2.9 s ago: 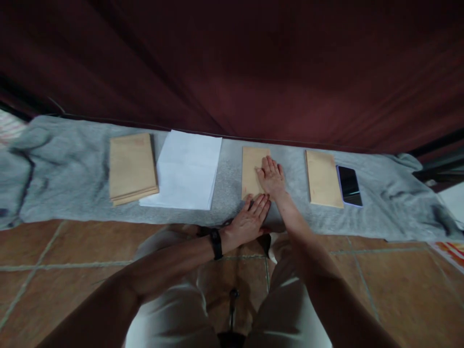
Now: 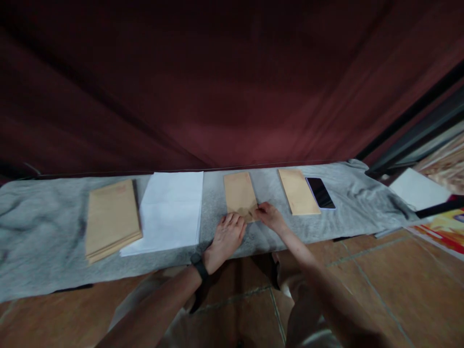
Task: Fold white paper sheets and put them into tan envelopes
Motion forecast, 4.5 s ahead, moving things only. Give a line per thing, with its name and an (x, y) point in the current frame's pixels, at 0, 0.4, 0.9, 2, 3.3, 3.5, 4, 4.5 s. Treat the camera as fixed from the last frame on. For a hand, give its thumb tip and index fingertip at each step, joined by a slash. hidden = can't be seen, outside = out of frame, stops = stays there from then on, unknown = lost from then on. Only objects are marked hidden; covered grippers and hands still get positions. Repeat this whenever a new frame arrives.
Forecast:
tan envelope: (240, 196) (239, 196) (239, 199) (296, 189) stops
left hand: (244, 225)/(243, 224) (251, 212)/(250, 201) (241, 200)/(238, 190) (242, 203)/(239, 194) (238, 214)/(246, 207) (232, 208)/(231, 195) (200, 208)/(188, 200) (189, 206)/(189, 205)
right hand: (257, 211)/(255, 213) (255, 214)/(253, 216) (253, 214)/(255, 213) (319, 205)/(315, 202) (289, 204)/(289, 194) (284, 203)/(284, 193) (265, 202)/(262, 194) (253, 205)/(248, 198)

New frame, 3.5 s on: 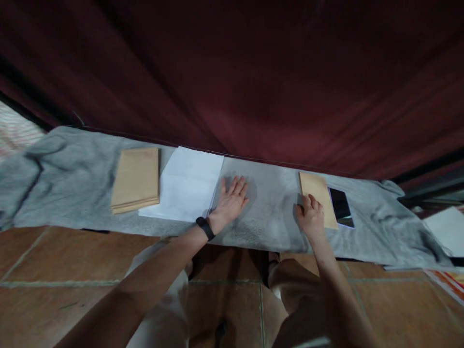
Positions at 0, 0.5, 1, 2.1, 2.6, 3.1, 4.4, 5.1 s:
white paper sheet: (188, 184) (188, 184) (187, 181) (235, 191) (229, 203) (240, 204) (269, 208) (261, 200)
white paper sheet: hidden hidden hidden hidden (212, 170) (198, 178) (181, 184) (184, 184)
left hand: (245, 198)/(246, 185) (214, 190)/(204, 180) (206, 185)/(205, 185) (250, 203)/(246, 199) (213, 176)/(211, 181) (180, 166)/(182, 169) (223, 193)/(223, 197) (235, 199)/(234, 190)
right hand: (298, 207)/(301, 197) (280, 201)/(278, 192) (267, 201)/(262, 193) (266, 191)/(266, 188) (261, 191)/(259, 187) (268, 191)/(268, 188) (301, 203)/(302, 198) unknown

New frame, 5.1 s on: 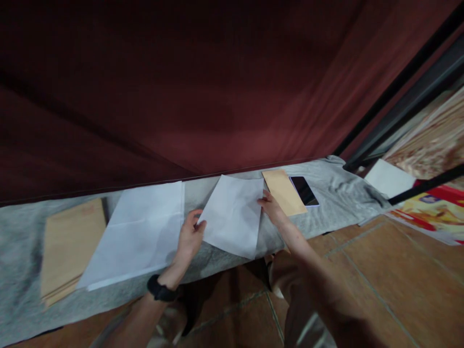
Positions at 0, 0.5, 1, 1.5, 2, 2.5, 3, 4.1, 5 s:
white paper sheet: (233, 214) (228, 211) (230, 213) (231, 212) (231, 212) (231, 211) (230, 212) (229, 202) (227, 202)
left hand: (206, 223)/(204, 214) (202, 235)/(205, 226) (209, 240)/(212, 234) (220, 238)/(220, 224) (215, 257)/(232, 238) (216, 244)/(223, 240) (216, 248)/(223, 239) (207, 212)/(206, 219) (204, 204)/(203, 208)

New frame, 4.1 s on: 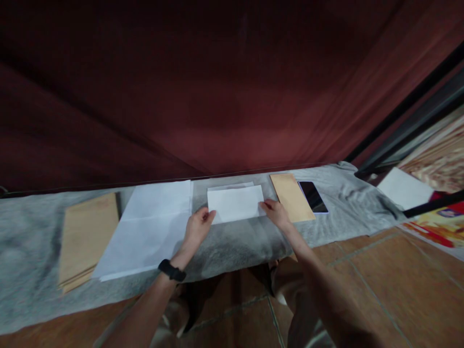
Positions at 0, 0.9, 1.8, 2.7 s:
left hand: (215, 213)/(213, 219) (211, 204)/(210, 208) (212, 207)/(209, 207) (211, 206)/(208, 204)
right hand: (261, 204)/(262, 211) (256, 197)/(258, 201) (257, 198)/(259, 198) (228, 209)/(228, 199)

